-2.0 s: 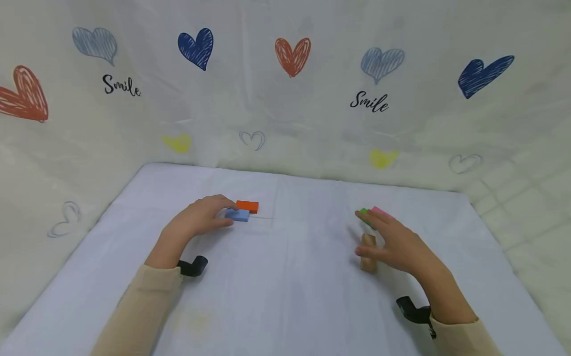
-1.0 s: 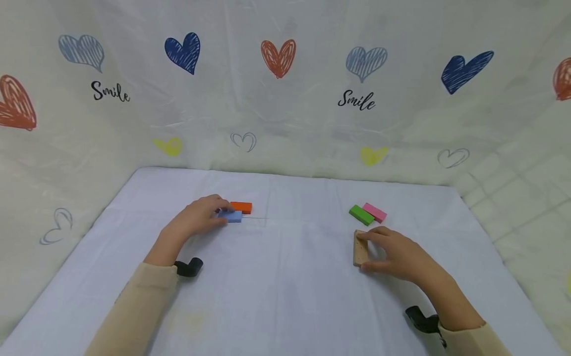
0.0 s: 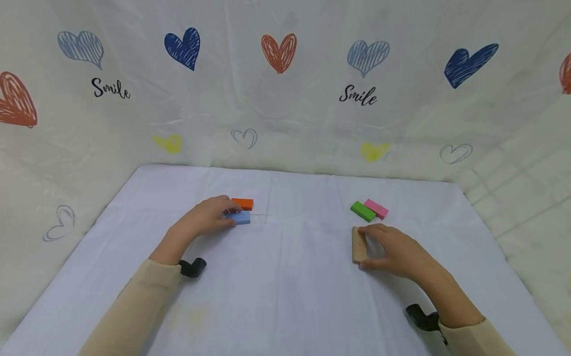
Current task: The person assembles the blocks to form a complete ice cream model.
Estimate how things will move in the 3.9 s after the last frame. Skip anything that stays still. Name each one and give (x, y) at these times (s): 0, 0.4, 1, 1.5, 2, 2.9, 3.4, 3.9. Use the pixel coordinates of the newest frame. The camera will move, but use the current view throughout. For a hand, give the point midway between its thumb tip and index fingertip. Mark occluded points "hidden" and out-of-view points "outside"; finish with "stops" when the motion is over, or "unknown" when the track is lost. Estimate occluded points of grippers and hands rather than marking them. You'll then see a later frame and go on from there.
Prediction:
plain wooden stick block: (359, 245) (357, 246) (348, 246) (339, 245) (331, 245) (319, 246) (312, 247) (306, 247)
blue block: (238, 218) (240, 217) (249, 219) (258, 219) (266, 221) (278, 223) (284, 223) (286, 223)
left hand: (244, 220) (246, 220) (256, 222) (264, 221) (272, 221) (285, 223) (292, 223) (295, 223)
right hand: (369, 249) (368, 250) (360, 250) (350, 250) (342, 249) (329, 250) (321, 251) (314, 251)

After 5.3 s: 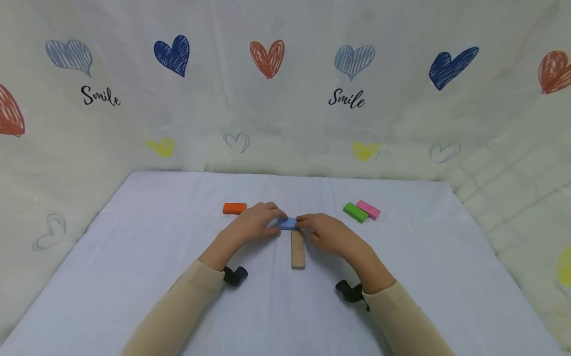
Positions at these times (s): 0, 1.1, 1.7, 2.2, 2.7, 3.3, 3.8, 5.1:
green block: (356, 213) (356, 213) (356, 213) (356, 213) (356, 213) (355, 211) (355, 210) (334, 211)
right hand: (312, 229) (315, 232) (316, 233) (316, 233) (324, 221) (361, 209) (365, 213) (345, 219)

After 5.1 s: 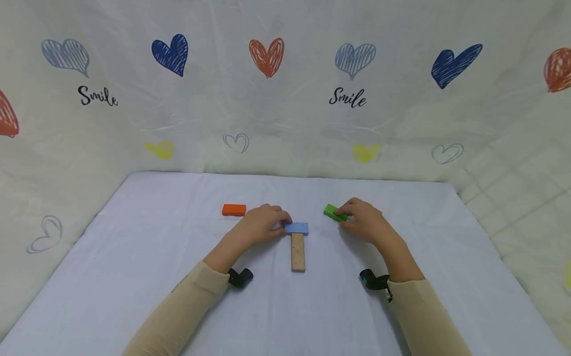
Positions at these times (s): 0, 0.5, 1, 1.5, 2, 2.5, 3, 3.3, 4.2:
green block: (335, 213) (327, 215) (320, 215) (307, 215) (301, 215) stops
right hand: (346, 221) (337, 224) (331, 224) (321, 225) (317, 223) (315, 218) (313, 217) (313, 217) (311, 223)

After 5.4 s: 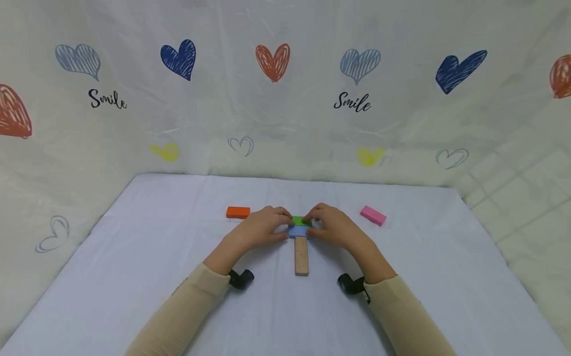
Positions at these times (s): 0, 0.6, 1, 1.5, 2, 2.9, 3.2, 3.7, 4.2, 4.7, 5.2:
orange block: (238, 212) (238, 212) (238, 212) (239, 212) (246, 211) (253, 211) (254, 212) (263, 213) (270, 214) (276, 210) (282, 211)
left hand: (297, 231) (260, 204) (249, 208) (243, 212) (251, 212) (258, 211) (258, 213) (269, 216) (275, 217) (282, 215) (288, 214)

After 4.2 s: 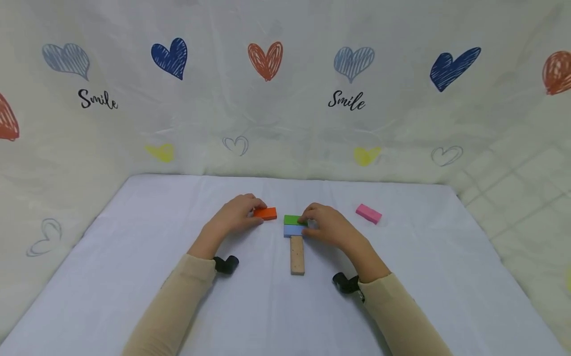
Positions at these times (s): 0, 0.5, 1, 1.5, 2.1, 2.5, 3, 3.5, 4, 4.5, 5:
orange block: (265, 214) (271, 210) (276, 211) (282, 210) (285, 210) (285, 210) (290, 210) (293, 210) stops
left hand: (270, 217) (277, 214) (283, 213) (288, 213) (291, 212) (286, 212) (291, 213) (292, 209) (297, 209) (297, 210) (285, 215)

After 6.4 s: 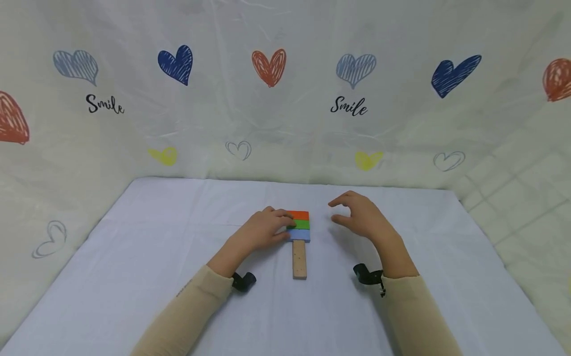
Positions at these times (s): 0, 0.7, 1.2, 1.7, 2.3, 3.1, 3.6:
pink block: (370, 218) (370, 218) (370, 217) (364, 215) (354, 215) (343, 214) (332, 211)
right hand: (340, 213) (381, 213) (383, 219) (376, 218) (366, 216) (354, 215) (343, 212)

